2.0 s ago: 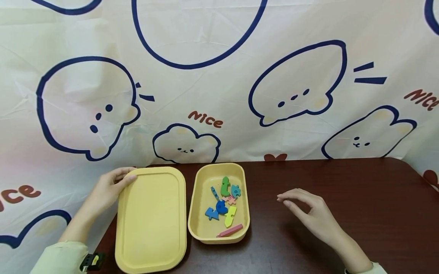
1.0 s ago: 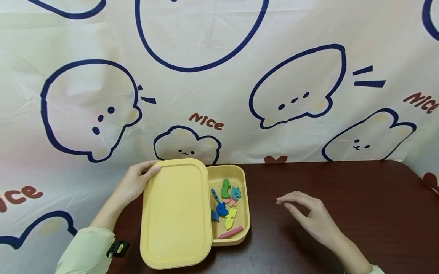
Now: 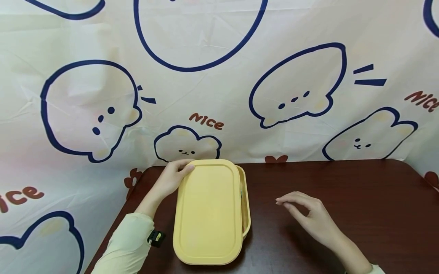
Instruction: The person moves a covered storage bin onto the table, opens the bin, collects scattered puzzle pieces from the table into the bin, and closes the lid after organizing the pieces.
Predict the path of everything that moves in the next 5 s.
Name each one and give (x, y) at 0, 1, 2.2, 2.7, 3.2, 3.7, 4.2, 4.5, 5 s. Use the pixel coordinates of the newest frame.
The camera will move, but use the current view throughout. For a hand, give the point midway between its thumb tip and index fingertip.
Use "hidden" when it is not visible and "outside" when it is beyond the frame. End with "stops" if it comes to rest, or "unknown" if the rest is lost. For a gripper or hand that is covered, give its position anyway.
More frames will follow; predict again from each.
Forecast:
yellow plastic bin lid: (209, 210) (217, 203) stops
left hand: (191, 163) (200, 161) (202, 167) (203, 168) (202, 168) (199, 169) (194, 175) (192, 183) (191, 195)
right hand: (276, 204) (274, 206) (273, 206) (274, 206) (272, 207) (271, 207) (270, 204) (272, 201) (265, 197)

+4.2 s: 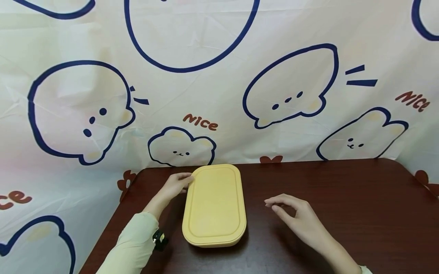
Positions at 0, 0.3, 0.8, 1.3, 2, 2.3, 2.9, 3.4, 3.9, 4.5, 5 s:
left hand: (189, 176) (187, 184) (186, 196) (186, 207) (185, 211) (186, 211) (184, 203) (185, 195) (185, 188) (187, 180) (188, 178)
right hand: (264, 204) (266, 202) (259, 197) (247, 202) (236, 210) (235, 210) (236, 205) (236, 196) (234, 189) (233, 178) (232, 175)

